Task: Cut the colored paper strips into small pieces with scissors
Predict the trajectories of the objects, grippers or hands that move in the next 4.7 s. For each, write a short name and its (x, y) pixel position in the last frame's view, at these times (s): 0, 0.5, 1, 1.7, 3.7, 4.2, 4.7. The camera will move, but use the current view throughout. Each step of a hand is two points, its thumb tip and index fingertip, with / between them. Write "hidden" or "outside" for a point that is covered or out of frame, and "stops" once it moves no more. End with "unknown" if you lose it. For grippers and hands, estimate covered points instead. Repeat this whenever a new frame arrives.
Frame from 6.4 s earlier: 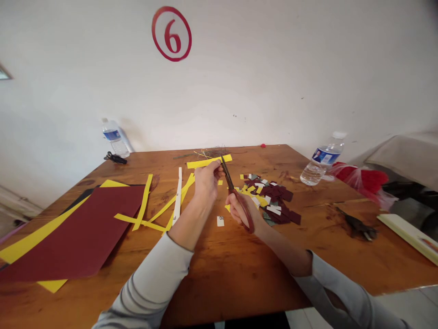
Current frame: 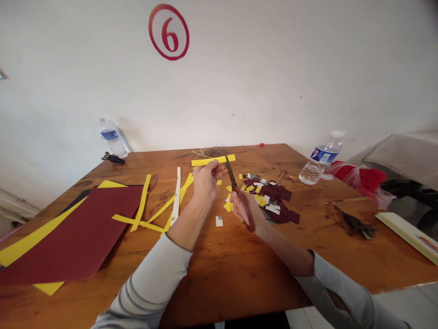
yellow paper strip: (214, 160) (215, 159) (204, 157) (213, 161) stops
left hand: (220, 158)/(217, 163) (220, 157)/(215, 163) (212, 157)/(210, 159) (221, 160)/(217, 163) (223, 158)/(218, 165) stops

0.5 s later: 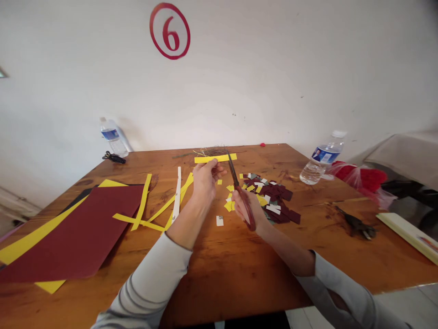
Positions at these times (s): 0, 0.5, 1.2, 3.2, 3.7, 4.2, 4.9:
yellow paper strip: (216, 158) (205, 156) (214, 160) stops

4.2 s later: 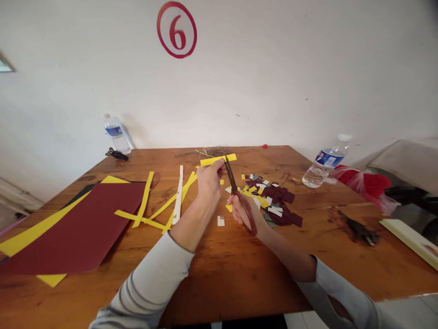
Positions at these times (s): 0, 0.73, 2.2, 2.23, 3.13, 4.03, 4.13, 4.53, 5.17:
red-handled scissors: (235, 189) (234, 189) (235, 189) (235, 189) (236, 190) (242, 186) stops
yellow paper strip: (218, 160) (218, 159) (220, 160) (220, 160) (221, 161) (231, 168) stops
left hand: (228, 156)/(222, 164) (227, 157)/(222, 164) (231, 156)/(224, 164) (231, 157)/(224, 164) (232, 158)/(225, 164) (239, 169)/(236, 175) stops

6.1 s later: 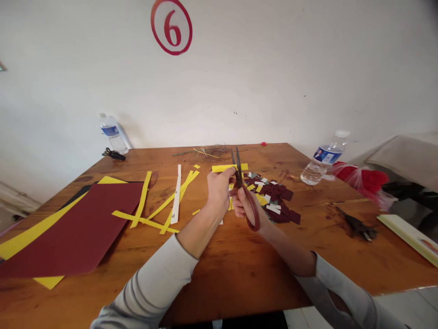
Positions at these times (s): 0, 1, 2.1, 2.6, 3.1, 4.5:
red-handled scissors: (240, 184) (241, 184) (243, 182) (243, 181) (231, 187) (230, 188)
yellow paper strip: (229, 167) (230, 167) (233, 166) (227, 163) (219, 158) (215, 158)
left hand: (238, 169)/(233, 174) (237, 170)/(232, 175) (232, 166)/(226, 169) (228, 162)/(221, 168) (220, 159)/(214, 164) (217, 159)/(210, 165)
right hand: (236, 186)/(230, 197) (237, 186)/(229, 196) (239, 184)/(232, 195) (237, 182)/(235, 195) (224, 193)/(225, 201) (224, 193)/(234, 203)

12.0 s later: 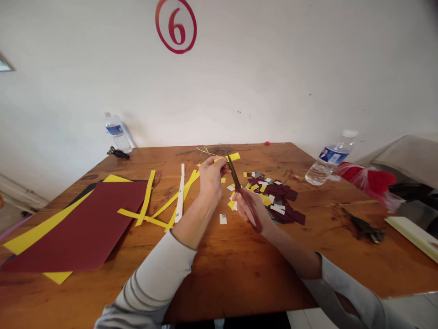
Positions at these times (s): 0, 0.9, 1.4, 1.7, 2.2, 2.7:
yellow paper strip: (227, 158) (228, 160) (228, 160) (235, 163) (239, 168) (239, 167)
left hand: (228, 159)/(223, 161) (230, 160)/(225, 162) (231, 160)/(225, 162) (237, 164)/(232, 167) (239, 170)/(236, 171) (239, 169)/(235, 171)

